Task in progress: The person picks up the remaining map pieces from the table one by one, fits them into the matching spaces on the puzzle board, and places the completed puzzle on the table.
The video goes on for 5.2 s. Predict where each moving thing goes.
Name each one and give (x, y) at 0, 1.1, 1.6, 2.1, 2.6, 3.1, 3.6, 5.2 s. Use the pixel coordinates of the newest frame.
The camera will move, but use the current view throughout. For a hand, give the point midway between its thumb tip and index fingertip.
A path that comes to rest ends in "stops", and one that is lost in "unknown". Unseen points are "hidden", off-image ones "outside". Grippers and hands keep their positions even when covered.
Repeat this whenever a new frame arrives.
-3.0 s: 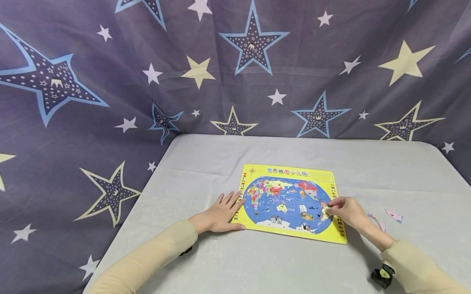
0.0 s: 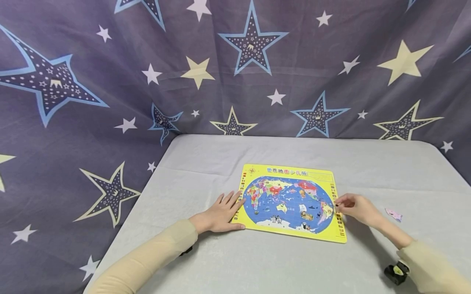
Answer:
long narrow pink map puzzle piece: hidden (378, 221) (378, 221) (378, 221) (378, 221) (365, 216) (349, 213) (325, 212)
right hand: (331, 207) (368, 215) (366, 217) (366, 219) (364, 215) (353, 208) (339, 206) (318, 205)

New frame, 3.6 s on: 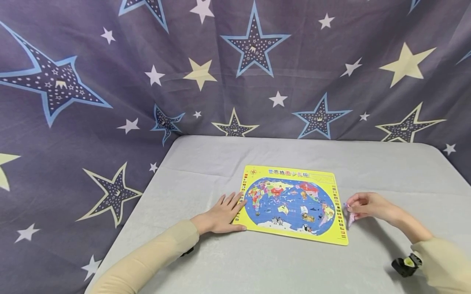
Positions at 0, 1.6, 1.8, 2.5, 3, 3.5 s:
long narrow pink map puzzle piece: (350, 215) (326, 213) stops
right hand: (341, 208) (320, 207) (319, 208) (319, 210) (318, 212) (317, 213)

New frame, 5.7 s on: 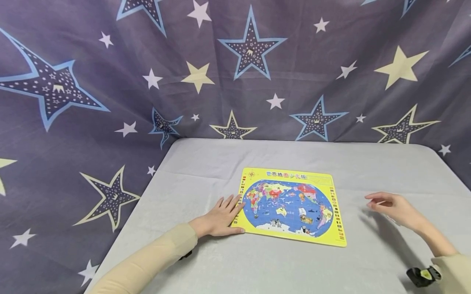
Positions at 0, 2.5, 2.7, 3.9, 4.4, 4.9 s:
wide pink map puzzle piece: hidden hidden (390, 217) (335, 195) (324, 194) (316, 194)

